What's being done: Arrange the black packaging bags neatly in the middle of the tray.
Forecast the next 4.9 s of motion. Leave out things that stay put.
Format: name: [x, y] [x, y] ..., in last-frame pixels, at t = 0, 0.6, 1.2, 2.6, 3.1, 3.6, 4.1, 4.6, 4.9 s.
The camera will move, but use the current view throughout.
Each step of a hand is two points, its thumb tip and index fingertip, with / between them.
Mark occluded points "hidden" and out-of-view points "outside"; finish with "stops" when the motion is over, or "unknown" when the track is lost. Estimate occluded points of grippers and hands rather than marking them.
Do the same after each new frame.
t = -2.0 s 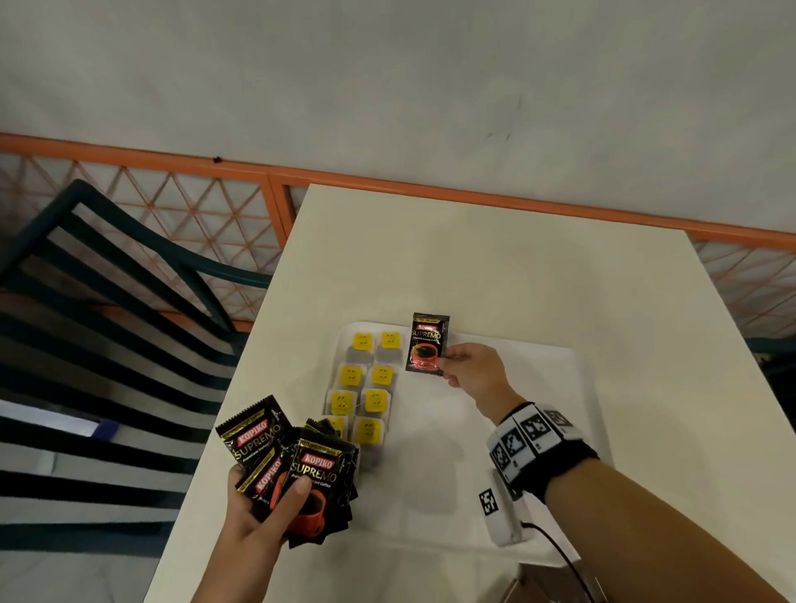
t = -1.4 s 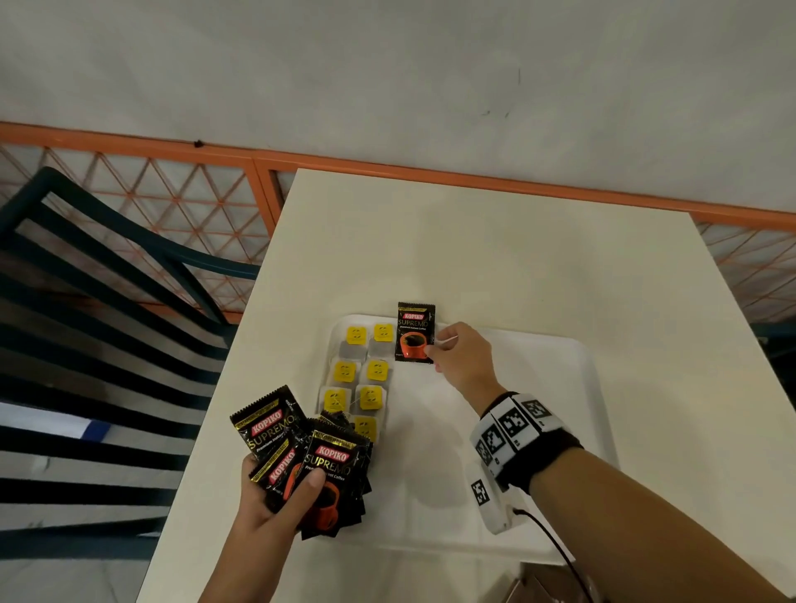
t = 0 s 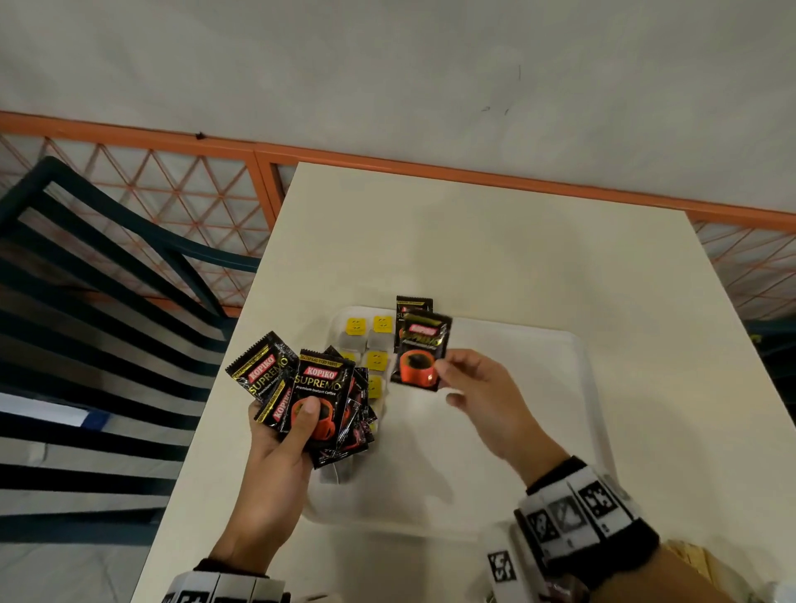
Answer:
bunch of black coffee sachets: [308, 398] [312, 410] [326, 406] [304, 410] [313, 406] [323, 398] [326, 398] [314, 398] [319, 404]
black Kopiko coffee sachet: [422, 351] [450, 326] stops
black Kopiko coffee sachet: [317, 395] [330, 396] [341, 397] [406, 346] stops
black Kopiko coffee sachet: hidden hidden hidden [313, 427] [323, 424] [342, 426] [364, 404] [445, 358] [451, 350]
left hand: [310, 404]/[291, 367] [318, 414]/[299, 380] [342, 408]/[312, 377] [302, 394]/[289, 383] [302, 401]/[300, 383] [324, 396]/[318, 381] [339, 399]/[321, 376] [309, 398]/[304, 380] [312, 400]/[308, 384]
right hand: [437, 365]/[436, 363] [465, 331]/[468, 327] [446, 326]/[448, 326] [418, 343]/[438, 338] [417, 340]/[432, 337] [360, 417]/[378, 399] [395, 406]/[379, 400] [463, 363]/[457, 362] [461, 355]/[472, 353]

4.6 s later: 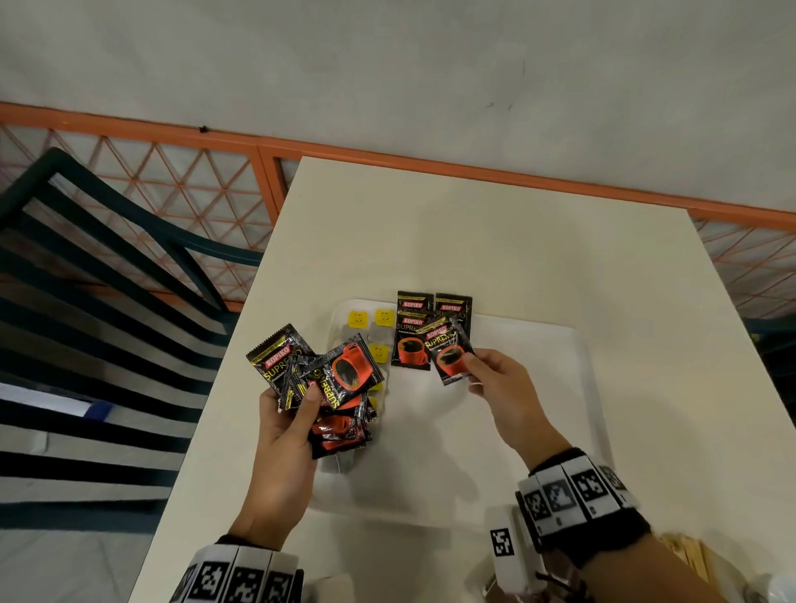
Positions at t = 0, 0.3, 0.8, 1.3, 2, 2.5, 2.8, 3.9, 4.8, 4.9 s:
bunch of black coffee sachets: [317, 388] [322, 394] [332, 392] [344, 402] [323, 408] [349, 410] [378, 424] [369, 444] [365, 443] [351, 440]
black Kopiko coffee sachet: [446, 349] [452, 342] [450, 343] [455, 334] stops
black Kopiko coffee sachet: [346, 370] [349, 374] [366, 377] [382, 410] [411, 361] [404, 361] [411, 364] stops
black Kopiko coffee sachet: hidden hidden hidden [320, 364] [288, 373] [318, 371] [360, 379] [451, 364] [455, 379] [455, 379]
black Kopiko coffee sachet: hidden hidden hidden hidden [343, 413] [368, 419] [394, 444] [381, 445] [390, 461] [393, 453]
left hand: [312, 388]/[307, 370] [315, 390]/[311, 374] [330, 390]/[325, 372] [332, 393]/[333, 380] [310, 400]/[309, 384] [337, 399]/[339, 385] [362, 413]/[370, 397] [347, 420]/[355, 402] [362, 434]/[380, 412] [358, 433]/[373, 406]
right hand: [464, 356]/[459, 355] [462, 349]/[473, 347] [460, 343]/[467, 341] [397, 392]/[379, 363] [421, 362]/[424, 363] [406, 348]/[410, 348] [369, 362]/[367, 366] [451, 359]/[470, 350] [400, 439]/[400, 439] [405, 435]/[405, 435]

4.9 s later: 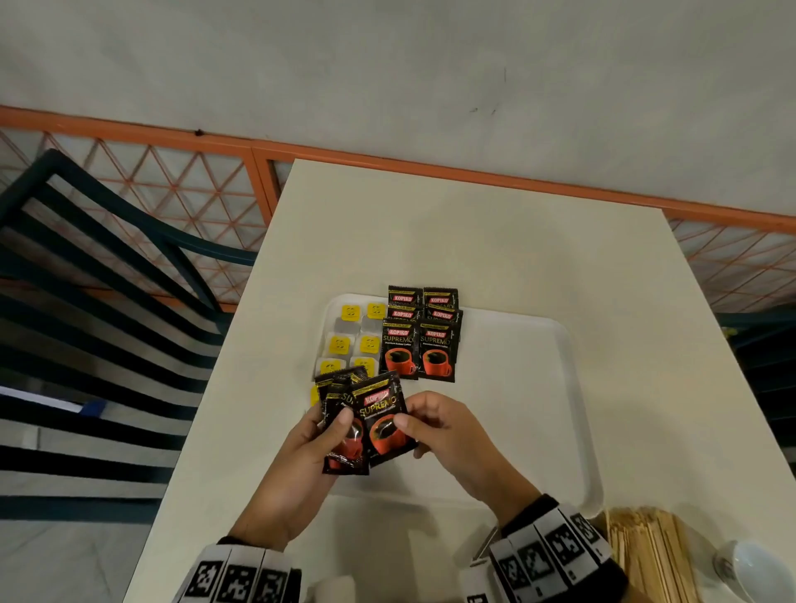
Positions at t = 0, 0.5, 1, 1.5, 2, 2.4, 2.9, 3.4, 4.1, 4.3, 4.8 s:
bunch of black coffee sachets: [345, 420] [328, 420] [332, 415] [330, 402] [337, 416] [340, 418] [357, 419] [321, 420] [343, 417] [355, 415] [379, 408]
black Kopiko coffee sachet: [383, 418] [400, 372] [396, 372] [397, 356] stops
black Kopiko coffee sachet: hidden [334, 420] [340, 413] [365, 394] [437, 375] [434, 372] [435, 361] stops
black Kopiko coffee sachet: hidden hidden hidden hidden [343, 422] [345, 425] [369, 429] [394, 398] [395, 388] [395, 369] [395, 369]
black Kopiko coffee sachet: hidden hidden hidden hidden hidden hidden hidden [327, 425] [350, 422] [365, 422] [398, 426]
black Kopiko coffee sachet: hidden hidden hidden hidden hidden hidden hidden [303, 392] [323, 394] [338, 395] [366, 395]
left hand: [351, 414]/[365, 390] [326, 408]/[338, 389] [335, 412]/[340, 381] [348, 411]/[347, 377] [347, 420]/[347, 388] [348, 422]/[350, 392] [374, 431]/[368, 392] [332, 429]/[335, 399] [352, 427]/[351, 395] [360, 417]/[374, 397] [375, 413]/[397, 399]
right hand: [396, 417]/[396, 417] [414, 374]/[421, 370] [410, 371]/[422, 367] [367, 413]/[375, 408] [448, 384]/[453, 379] [447, 379]/[456, 373] [382, 415]/[386, 405] [409, 394]/[413, 386] [406, 377]/[411, 383] [369, 426]/[382, 413] [408, 427]/[426, 415]

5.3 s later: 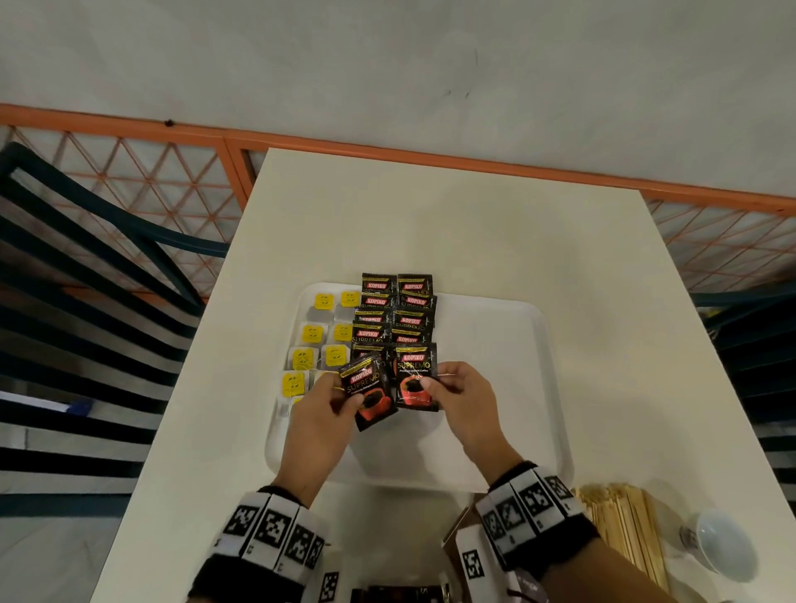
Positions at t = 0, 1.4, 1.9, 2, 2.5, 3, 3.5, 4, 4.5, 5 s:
black Kopiko coffee sachet: hidden hidden outside outside outside [417, 539] [433, 478] [411, 404] [407, 406] [408, 390]
black Kopiko coffee sachet: hidden hidden outside outside outside [333, 570] [317, 557] [312, 485] [338, 471] [381, 457]
black Kopiko coffee sachet: hidden hidden outside outside outside [343, 533] [309, 485] [290, 438] [309, 434] [345, 423]
left hand: [357, 389]/[350, 386] [369, 456]/[381, 425] outside/[403, 543] outside/[403, 554] outside [374, 577]/[346, 550] [334, 573]/[340, 493] [302, 480]/[301, 449] [331, 468]/[326, 435] [353, 450]/[367, 416]
right hand: [422, 375]/[433, 367] [415, 378]/[434, 362] [437, 518]/[438, 494] [430, 599]/[428, 545] outside/[426, 579] [425, 546]/[412, 516] [443, 487]/[434, 476] [421, 412]/[432, 408] [422, 412]/[433, 407] [375, 469]/[380, 445]

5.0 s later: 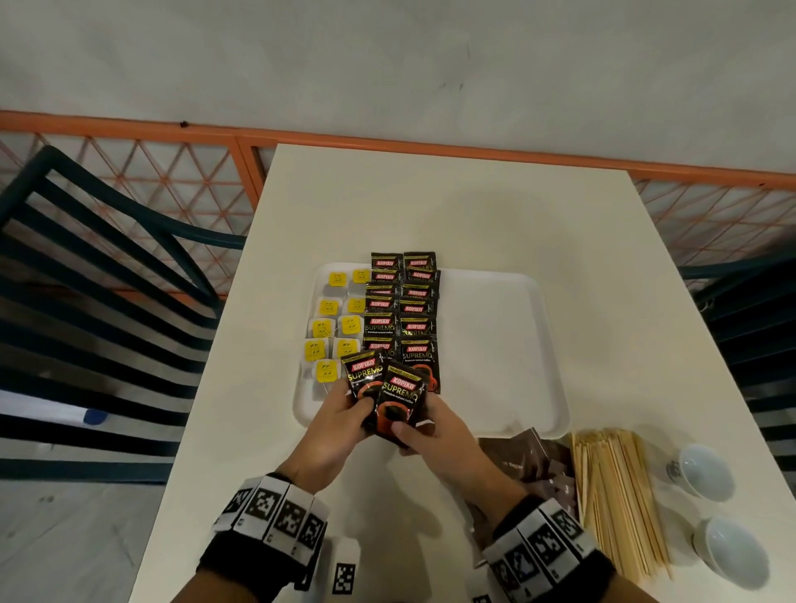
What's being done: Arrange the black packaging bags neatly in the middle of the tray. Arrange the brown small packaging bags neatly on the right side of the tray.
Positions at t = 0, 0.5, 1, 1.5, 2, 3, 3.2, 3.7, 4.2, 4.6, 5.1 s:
black Kopiko coffee sachet: [398, 403] [423, 393] [421, 397] [430, 401] stops
black Kopiko coffee sachet: [364, 378] [381, 392] stops
bunch of brown sugar packets: [516, 458] [516, 458] [516, 458] [516, 458] [517, 477] [459, 449] [430, 456] [395, 488] [377, 508] [378, 516] [376, 506]
small stack of brown sugar packets: hidden hidden hidden hidden hidden [596, 595] [596, 595] [596, 595] outside outside [540, 565]
left hand: [373, 399]/[384, 370] [377, 402]/[367, 383] [376, 402]/[361, 381] [446, 496]/[443, 459] [509, 502]/[479, 446] [471, 436]/[461, 417] [453, 450]/[459, 431] [408, 481]/[409, 461] [394, 499]/[386, 464] [398, 509]/[389, 471] [392, 501]/[379, 466]
right hand: [393, 414]/[397, 395] [428, 407]/[439, 389] [434, 410]/[447, 389] [523, 524]/[523, 510] [506, 569]/[514, 504] [461, 443]/[462, 414] [444, 483]/[443, 407] [515, 499]/[551, 441] [462, 534]/[468, 444] [429, 565]/[408, 495] [446, 475]/[443, 443]

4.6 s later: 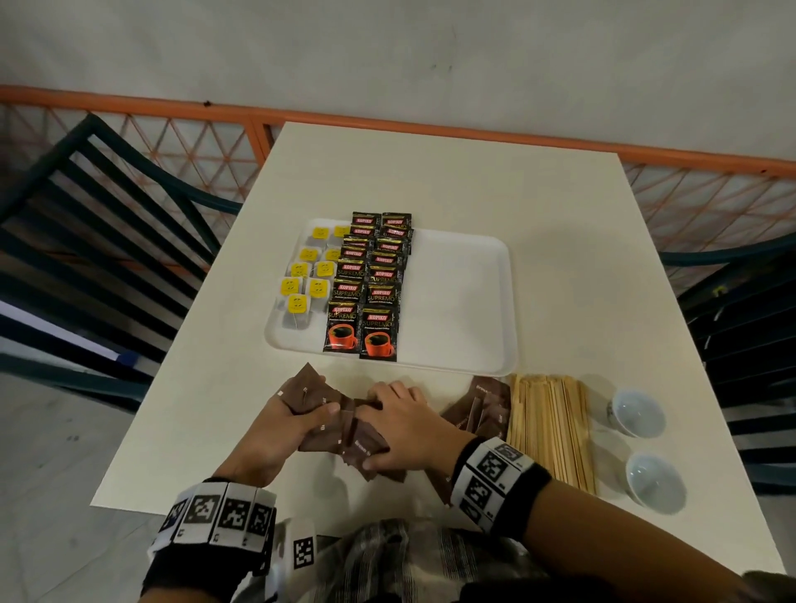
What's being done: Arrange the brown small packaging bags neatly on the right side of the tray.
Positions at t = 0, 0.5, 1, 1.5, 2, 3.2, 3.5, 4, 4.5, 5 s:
bunch of brown sugar packets: [316, 408] [316, 402] [343, 398] [328, 391] [329, 395] [366, 329] [318, 330] [266, 317] [303, 289] [312, 210]
small stack of brown sugar packets: [369, 444] [388, 378] [355, 378] [346, 375] [348, 381] hidden hidden hidden hidden hidden
brown sugar packet: hidden [399, 442] [399, 442] [395, 428] [412, 416] [384, 383] [368, 372] [357, 382] [377, 277] [369, 218]
left hand: [336, 408]/[334, 380] [333, 402]/[327, 376] [355, 379]/[355, 358] [331, 369]/[329, 355] [332, 373]/[329, 359] [372, 306]/[352, 290] [332, 316]/[330, 301] [290, 311]/[292, 303] [327, 300]/[333, 285] [330, 262]/[356, 263]
right hand: [362, 464]/[355, 410] [384, 387]/[387, 364] [351, 393]/[365, 339] [385, 440]/[394, 388] [408, 424]/[420, 378] [370, 328]/[360, 316] [352, 332]/[334, 312] [372, 402]/[364, 386] [392, 311]/[385, 302] [409, 260]/[399, 238]

